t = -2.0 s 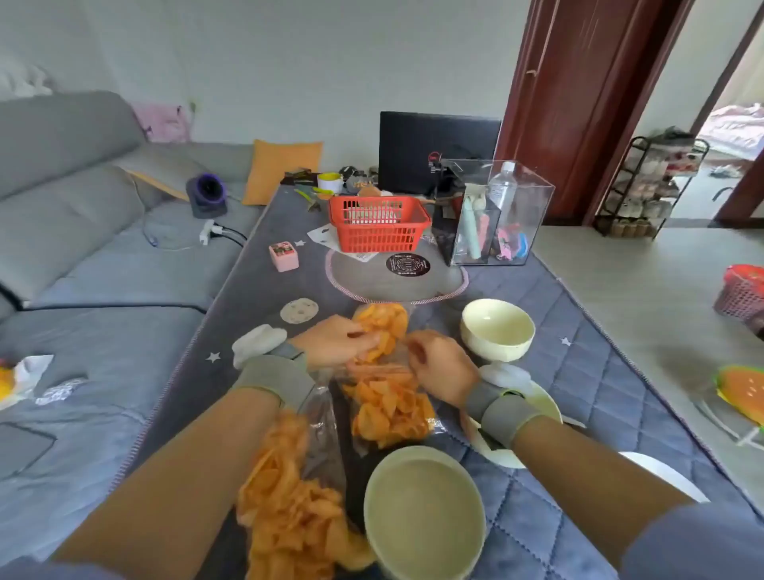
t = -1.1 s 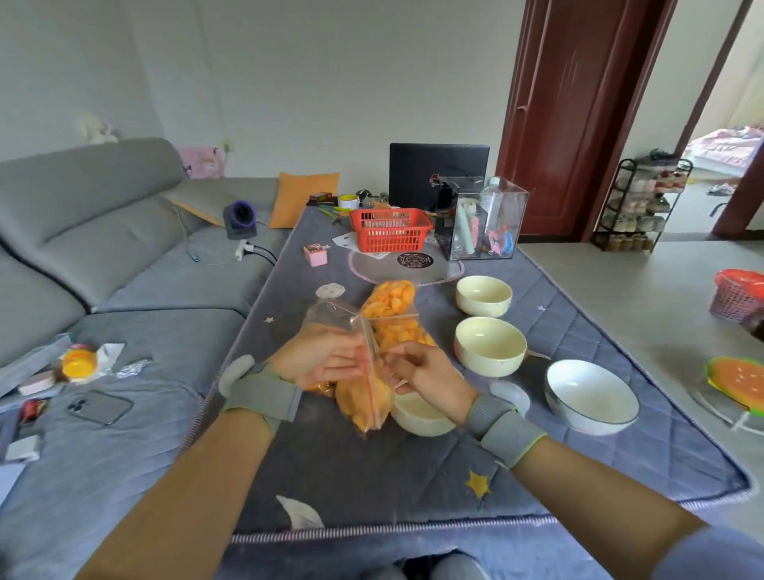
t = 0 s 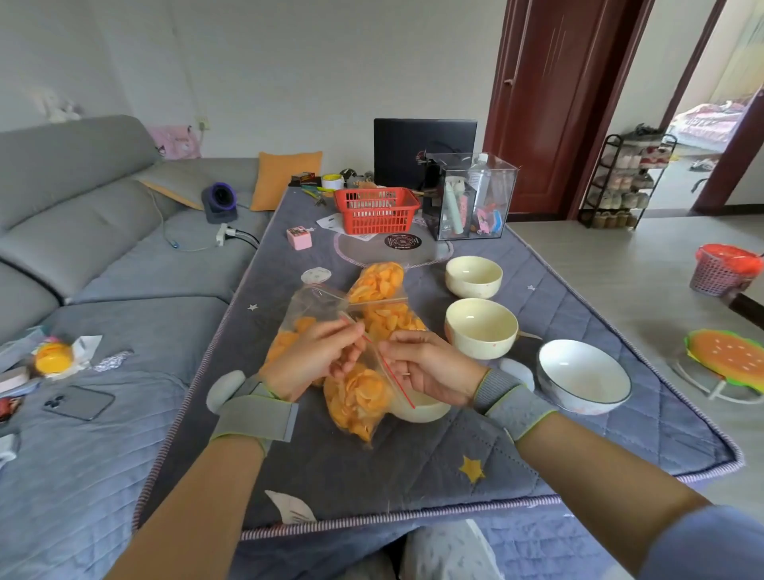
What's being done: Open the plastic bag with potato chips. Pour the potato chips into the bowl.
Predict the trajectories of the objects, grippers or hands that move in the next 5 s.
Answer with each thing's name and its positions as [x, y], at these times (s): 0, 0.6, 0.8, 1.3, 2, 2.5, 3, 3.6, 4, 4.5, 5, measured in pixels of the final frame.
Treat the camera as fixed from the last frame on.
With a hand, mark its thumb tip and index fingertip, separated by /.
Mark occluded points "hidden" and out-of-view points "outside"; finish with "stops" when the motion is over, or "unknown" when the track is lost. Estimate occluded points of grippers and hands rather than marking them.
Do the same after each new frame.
clear zip bag of potato chips: [359, 392] [359, 392] [364, 394] [367, 388] [372, 360] [438, 295] [467, 328] [433, 346] [428, 335] [428, 337] [426, 326]
left hand: [367, 322]/[366, 346] [358, 346]/[353, 363] [360, 349]/[364, 363] [341, 346]/[345, 361] [392, 319]/[344, 252] [420, 254]/[422, 253] [427, 346]/[423, 345] [438, 383]/[404, 331] [448, 384]/[400, 322] stops
right hand: [376, 343]/[390, 352] [364, 357]/[383, 371] [376, 354]/[389, 367] [391, 330]/[400, 344] [365, 270]/[369, 278] [482, 292]/[458, 317] [492, 309]/[491, 297] [458, 303]/[460, 297] [435, 297]/[434, 295] [421, 295]/[424, 286] [428, 260]/[430, 260]

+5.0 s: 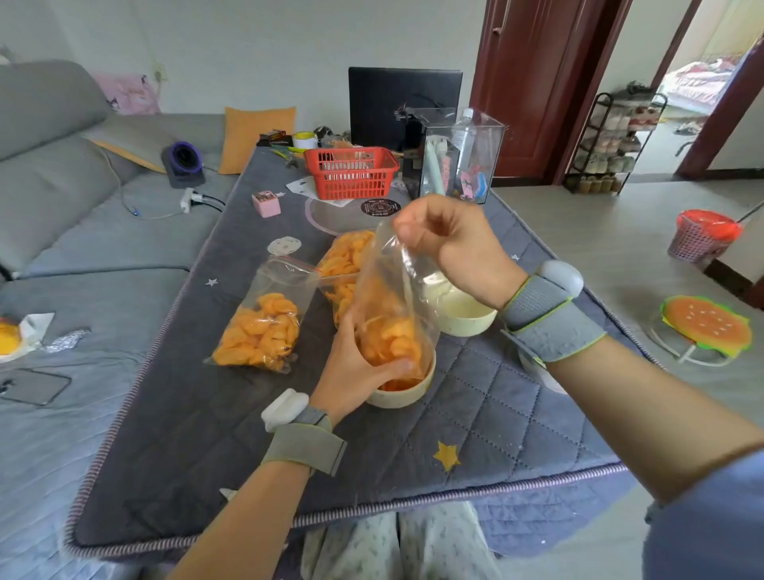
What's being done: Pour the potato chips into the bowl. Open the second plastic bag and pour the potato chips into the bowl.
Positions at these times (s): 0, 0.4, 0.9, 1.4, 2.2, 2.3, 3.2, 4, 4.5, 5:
clear zip bag of potato chips: [395, 305] [399, 310] [414, 289] [422, 287] [400, 259] [398, 259] [577, 219] [510, 279] [539, 290] [539, 290]
left hand: [419, 364]/[370, 298] [407, 351]/[377, 304] [421, 361]/[359, 288] [417, 360]/[363, 297] [417, 360]/[365, 307] [424, 355]/[365, 310] [404, 346]/[392, 314] [398, 336]/[398, 312] [336, 323]/[324, 303] [274, 343]/[251, 308]
right hand: [396, 229]/[396, 229] [407, 300]/[393, 291] [445, 255]/[419, 259] [461, 258]/[432, 259] [418, 234]/[395, 248] [425, 237]/[397, 243] [613, 209]/[602, 204] [492, 285]/[494, 279] [450, 336]/[428, 334] [443, 370]/[425, 368]

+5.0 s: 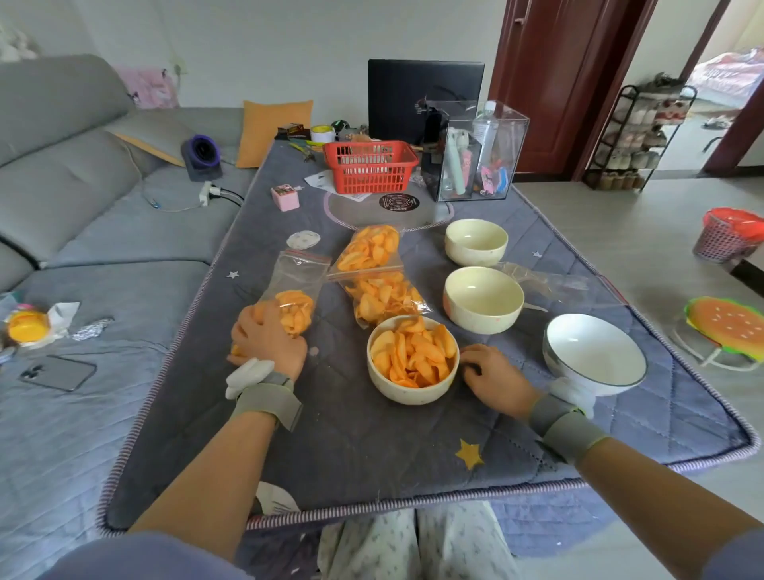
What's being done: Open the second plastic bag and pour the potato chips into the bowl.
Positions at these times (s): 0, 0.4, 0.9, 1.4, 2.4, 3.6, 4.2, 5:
clear zip bag of potato chips: [284, 309] [307, 262] [438, 268] [528, 297] [554, 242] [531, 218] [529, 226] [629, 169]
left hand: [296, 338]/[273, 303] [308, 300]/[293, 269] [422, 290]/[426, 265] [460, 241]/[459, 235] [477, 281]/[466, 272] [517, 290]/[473, 233] [502, 300]/[475, 248] [515, 305]/[508, 260]
right hand: [465, 369]/[446, 366] [451, 296]/[440, 284] [437, 293]/[432, 271] [539, 290]/[523, 273] [576, 224]/[577, 209] [512, 169]/[510, 174] [507, 271]/[498, 264] [603, 221]/[605, 215]

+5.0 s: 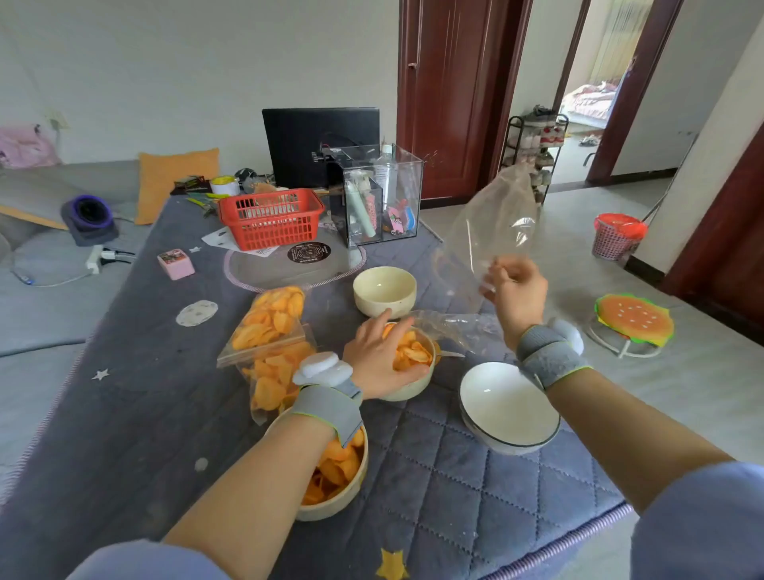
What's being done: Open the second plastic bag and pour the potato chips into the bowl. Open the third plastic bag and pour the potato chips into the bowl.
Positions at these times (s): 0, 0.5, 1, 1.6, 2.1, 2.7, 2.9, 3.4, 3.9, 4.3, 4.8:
clear zip bag of potato chips: [489, 237] [455, 320] [462, 319] stops
clear zip bag of potato chips: [265, 323] [265, 323] [265, 323] [265, 324] [267, 279] [445, 429] [451, 468] [432, 482] [423, 481] [431, 490] [429, 470]
left hand: [425, 365]/[412, 314] [425, 354]/[415, 314] [294, 340]/[288, 343] [227, 357]/[234, 350] [234, 234]/[240, 232] [443, 326]/[448, 330] [465, 368]/[473, 386] [435, 373]/[443, 421] [412, 405]/[422, 433] [417, 409]/[414, 442] [377, 416]/[371, 423]
right hand: [493, 266]/[493, 262] [460, 344]/[462, 357] [446, 301]/[435, 303] [374, 345]/[360, 344] [370, 300]/[357, 284] [428, 290]/[456, 323] [459, 350]/[466, 371] [419, 434]/[437, 449] [408, 438]/[426, 458] [430, 422]/[423, 428] [484, 387]/[506, 389]

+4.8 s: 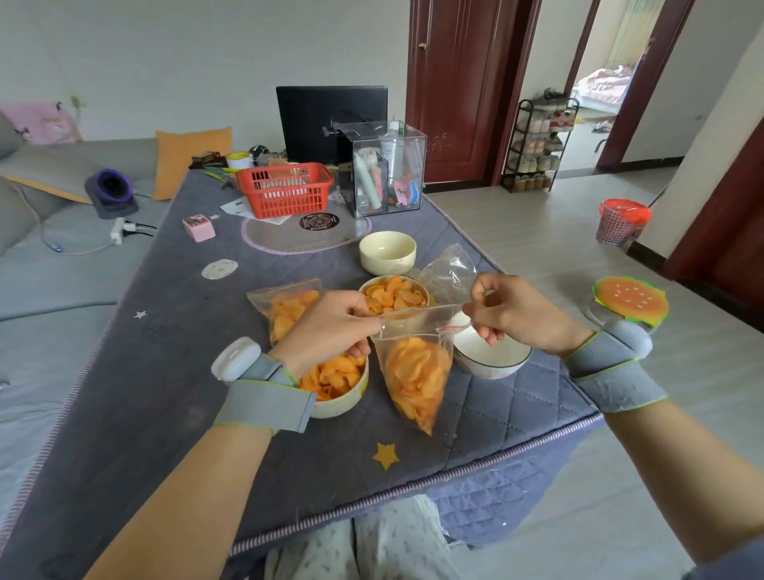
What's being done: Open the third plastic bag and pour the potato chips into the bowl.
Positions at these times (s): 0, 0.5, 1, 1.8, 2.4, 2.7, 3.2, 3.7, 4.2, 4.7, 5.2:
clear zip bag of potato chips: [415, 368] [409, 351] [443, 369] [532, 292] [518, 306] [515, 300] [505, 297] [500, 290] [517, 282] [523, 279] [540, 295]
left hand: [375, 327]/[370, 328] [442, 318]/[418, 262] [441, 293]/[430, 317] [486, 259]/[503, 269] [484, 347]/[452, 310] [519, 355]/[485, 311] [510, 357]/[482, 307] [512, 358]/[473, 302] [523, 349]/[466, 291] [522, 348]/[467, 291] [516, 346]/[476, 296]
right hand: [463, 310]/[479, 307] [434, 293]/[441, 300] [480, 268]/[472, 280] [578, 281]/[545, 279] [560, 266]/[573, 255] [549, 261]/[554, 255] [517, 244]/[526, 241] [503, 287]/[508, 249] [521, 272]/[498, 272] [526, 265]/[500, 278] [547, 286]/[517, 296]

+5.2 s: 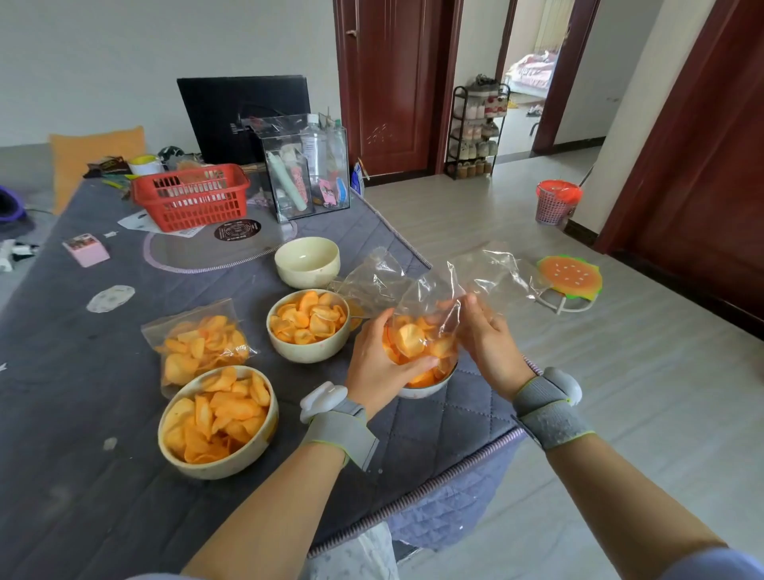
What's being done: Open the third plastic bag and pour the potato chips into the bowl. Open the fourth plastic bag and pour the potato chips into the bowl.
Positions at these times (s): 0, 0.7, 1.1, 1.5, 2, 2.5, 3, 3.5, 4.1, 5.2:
clear zip bag of potato chips: [460, 301] [492, 284] [507, 281] [506, 285] [525, 285] [407, 267] [404, 286] stops
left hand: [438, 361]/[396, 306] [414, 329]/[408, 309] [422, 314]/[413, 293] [407, 311]/[413, 316] [398, 321]/[395, 312] [354, 389]/[355, 373] [361, 398]/[361, 381] [359, 396]/[360, 376] [358, 397]/[359, 375] [212, 328]/[226, 330]
right hand: [465, 292]/[435, 306] [495, 277]/[459, 284] [509, 272]/[473, 279] [504, 278]/[468, 283] [527, 277]/[497, 281] [411, 252]/[408, 257] [428, 264]/[442, 258] [474, 317]/[463, 308] [455, 372]/[454, 371] [300, 386]/[292, 376]

